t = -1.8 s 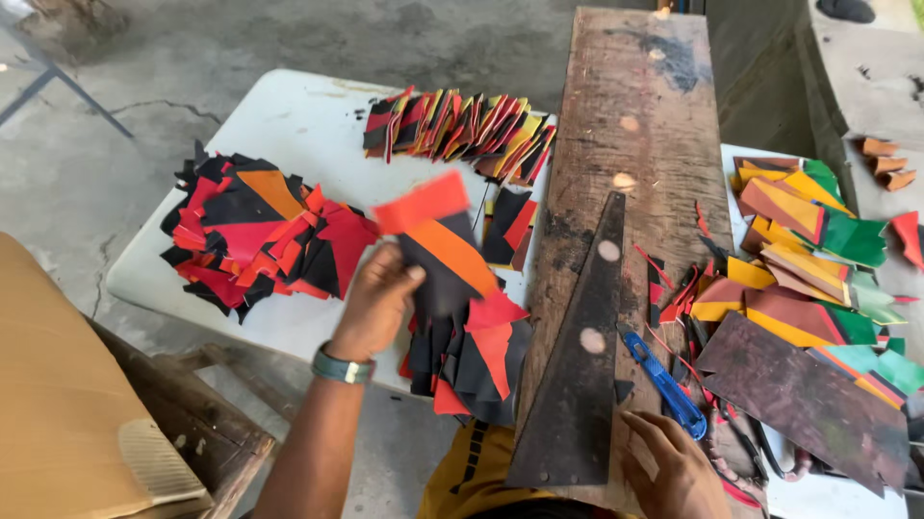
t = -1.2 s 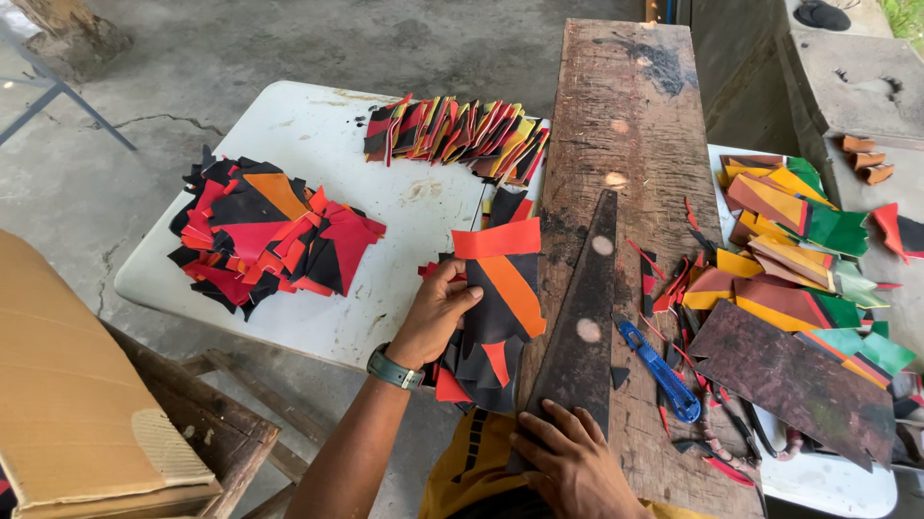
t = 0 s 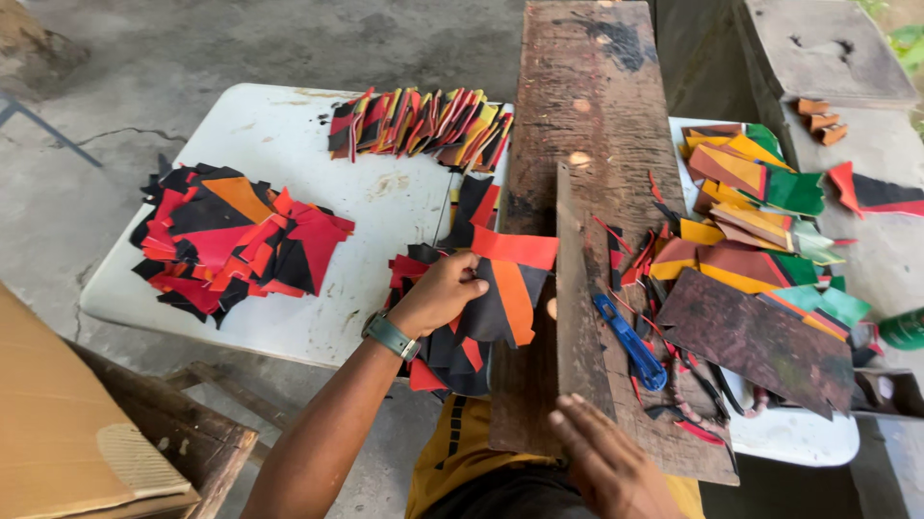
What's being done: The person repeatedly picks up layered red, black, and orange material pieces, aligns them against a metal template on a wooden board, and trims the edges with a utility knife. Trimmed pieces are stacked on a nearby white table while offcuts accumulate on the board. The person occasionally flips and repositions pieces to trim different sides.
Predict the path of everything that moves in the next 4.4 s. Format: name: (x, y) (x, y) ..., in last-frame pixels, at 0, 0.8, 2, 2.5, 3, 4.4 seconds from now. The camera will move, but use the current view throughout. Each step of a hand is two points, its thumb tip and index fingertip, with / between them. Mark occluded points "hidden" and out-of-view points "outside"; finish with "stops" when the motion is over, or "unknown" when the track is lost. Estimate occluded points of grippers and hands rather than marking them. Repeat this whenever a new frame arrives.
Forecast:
black leather piece with orange stripe and red band: (511, 284) (553, 298) hidden hidden hidden hidden
tapered dark metal blade: (575, 310) (603, 311) (545, 333) (545, 332) (546, 335) (562, 346)
blue utility knife: (630, 342) (630, 342) (616, 333) (641, 355) (627, 377) (622, 340)
left hand: (487, 287)/(487, 277) (535, 293)/(512, 288) (546, 340)/(543, 272) (550, 341)/(543, 270) (551, 341)/(543, 269) (574, 339)/(571, 272)
right hand: (574, 456)/(557, 412) (624, 414)/(627, 358) (603, 358)/(634, 326) (629, 375)/(644, 347) (622, 377)/(628, 355) (589, 284)/(606, 287)

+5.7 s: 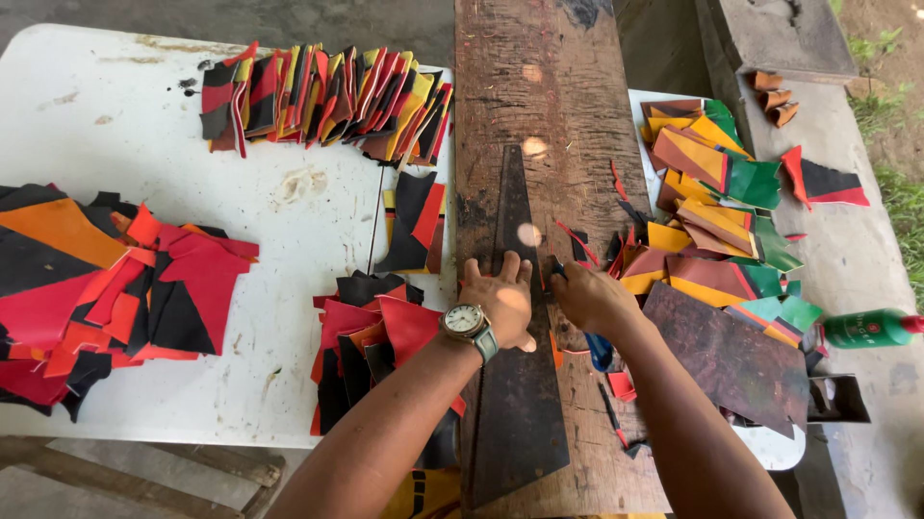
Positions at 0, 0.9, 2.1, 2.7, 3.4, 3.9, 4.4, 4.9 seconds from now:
black leather piece with orange stripe and red band: hidden hidden hidden hidden (485, 271) (501, 271) (542, 286) (536, 272)
tapered dark metal blade: (518, 346) (520, 346) (519, 346) (509, 342) (484, 331) (496, 349) (511, 292) (511, 292)
blue utility knife: (593, 339) (607, 474) (618, 481) (625, 426) (553, 387) (559, 348) (571, 380) (571, 380)
yellow, brown and green leather piece: hidden hidden hidden hidden hidden hidden (706, 224) (705, 202)
left hand: (527, 353)/(520, 259) (533, 352)/(523, 258) (530, 351)/(523, 260) (519, 339)/(507, 255) (487, 273)/(480, 262) (484, 222)/(465, 212) (532, 288)/(541, 263) (523, 274)/(532, 264)
right hand: (556, 275)/(572, 280) (567, 415)/(587, 420) (577, 427)/(594, 427) (591, 386)/(612, 384) (513, 355)/(524, 354) (530, 380)/(554, 296) (703, 252)/(703, 237) (738, 249)/(741, 223)

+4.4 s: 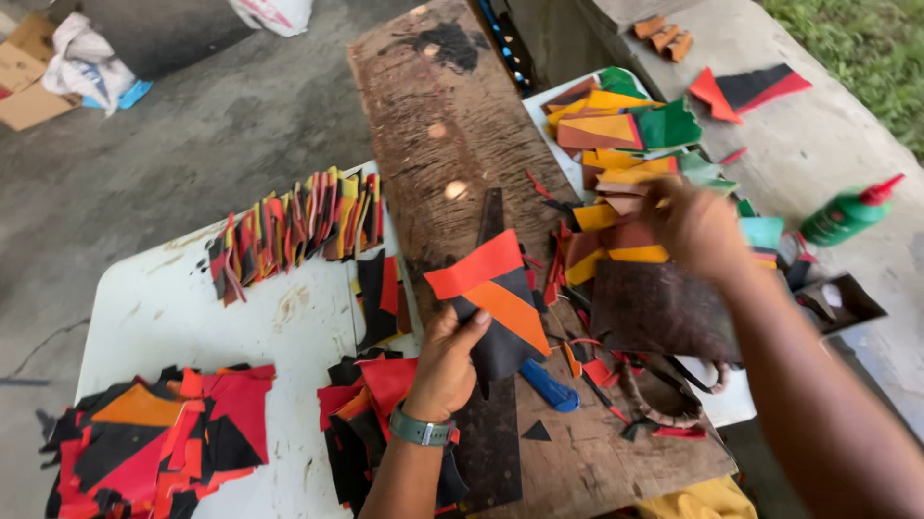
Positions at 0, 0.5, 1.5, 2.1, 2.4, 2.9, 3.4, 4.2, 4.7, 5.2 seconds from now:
black leather piece with orange stripe and red band: (494, 306) (492, 295) (634, 293) (665, 306) (636, 306) (634, 303) (622, 287) (596, 290) (585, 293) (590, 309)
yellow, brown and green leather piece: (638, 180) (634, 160) (697, 311) (721, 328) (698, 319) (698, 322) (693, 305) (663, 304) (653, 308) (634, 356)
left hand: (483, 312)/(487, 286) (479, 301)/(488, 288) (626, 293)/(616, 287) (640, 281)/(621, 278) (617, 282)/(593, 297) (622, 296)/(604, 292) (606, 287)/(601, 273) (576, 294)/(569, 281) (565, 295)/(558, 284) (570, 309)/(561, 297)
right hand: (647, 208)/(645, 192) (686, 188)/(681, 161) (720, 283)/(727, 246) (729, 400)/(716, 348) (703, 389)/(689, 360) (706, 300)/(729, 264) (715, 269)/(718, 256) (683, 263)/(683, 248) (667, 265)/(666, 251) (635, 266)/(603, 263)

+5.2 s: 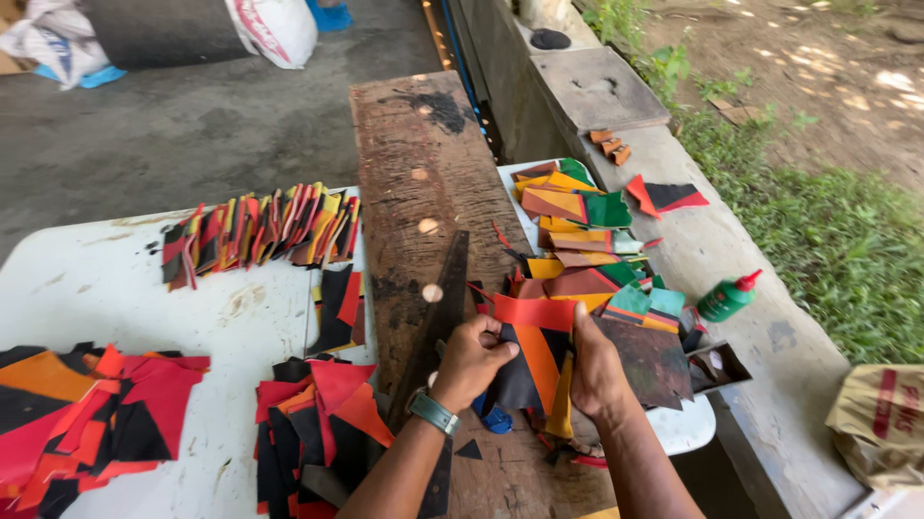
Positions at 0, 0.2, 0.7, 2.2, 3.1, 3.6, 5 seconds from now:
black leather piece with orange stripe and red band: (531, 350) (536, 360) (507, 334) (338, 316) (343, 290) (343, 311) (346, 325)
yellow, brown and green leather piece: (563, 396) (563, 412) (538, 280) (364, 299) (370, 276) (367, 297) (375, 326)
left hand: (514, 349)/(507, 338) (520, 362)/(510, 342) (496, 369)/(485, 349) (341, 327)/(311, 323) (346, 302)/(316, 292) (343, 323)/(317, 317) (320, 273)/(308, 269)
right hand: (573, 316)/(547, 311) (546, 323)/(535, 315) (519, 302)/(517, 286) (360, 359)/(350, 334) (360, 328)/(353, 310) (374, 348)/(366, 321) (363, 268)/(368, 261)

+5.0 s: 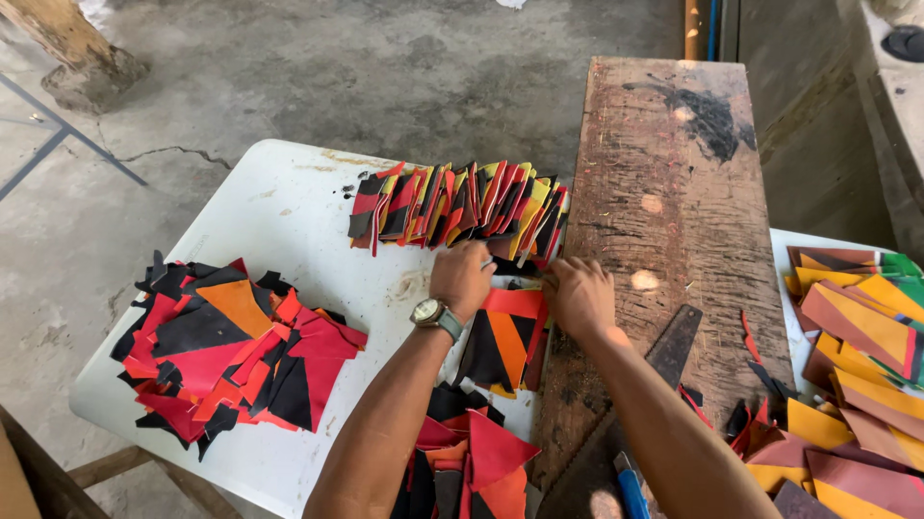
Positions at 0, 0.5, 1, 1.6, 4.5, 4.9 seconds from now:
black leather piece with orange stripe and red band: (505, 339) (505, 339) (513, 322) (508, 307) stops
yellow, brown and green leather piece: (536, 353) (536, 353) (543, 325) (539, 331) hidden hidden
crimson and black leather piece: (315, 369) (315, 369) (315, 369) (315, 369) (327, 346) (289, 319)
left hand: (496, 267)/(485, 260) (497, 308)/(479, 265) (501, 385)/(511, 305) (480, 323)/(459, 263) (322, 378)/(300, 366) (256, 334)/(253, 323)
right hand: (543, 280)/(550, 273) (540, 277)/(550, 274) (531, 375)/(544, 335) (569, 391)/(575, 349) unknown

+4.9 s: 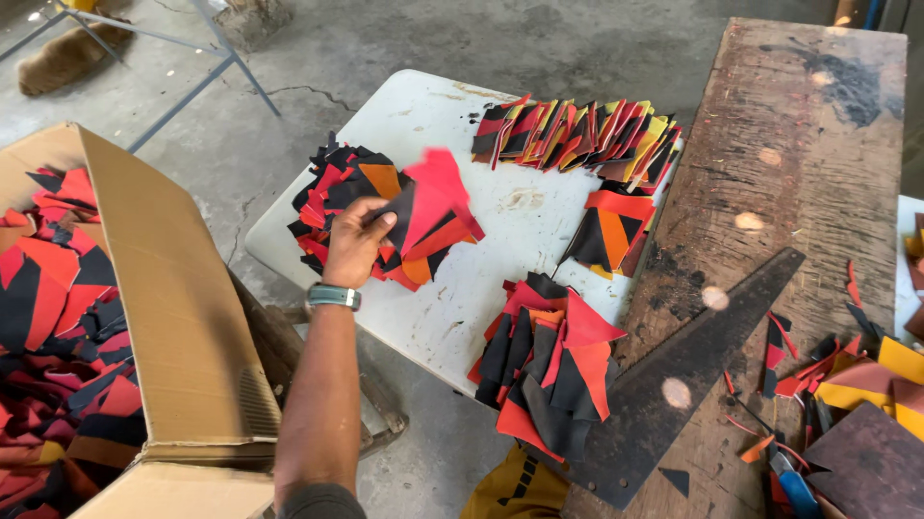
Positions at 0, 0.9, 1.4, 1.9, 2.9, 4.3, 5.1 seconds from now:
blue utility knife: (793, 483) (793, 493) hidden hidden outside outside outside
crimson and black leather piece: (429, 202) (556, 361) (563, 357) stops
black and red leather piece with pink band: (445, 238) (445, 238) (445, 238) (446, 225) (649, 312) (819, 360) (771, 371)
dark rectangular metal template: (873, 464) (873, 464) (873, 464) (873, 464) outside (883, 455) (872, 467)
left hand: (395, 216)/(394, 207) (590, 321)/(600, 310) (387, 239)/(375, 226) (431, 248)/(414, 213) (595, 295)/(620, 282) (746, 374)/(772, 372) (721, 363)/(742, 363)
right hand: (793, 505)/(818, 466) outside/(811, 483) unknown

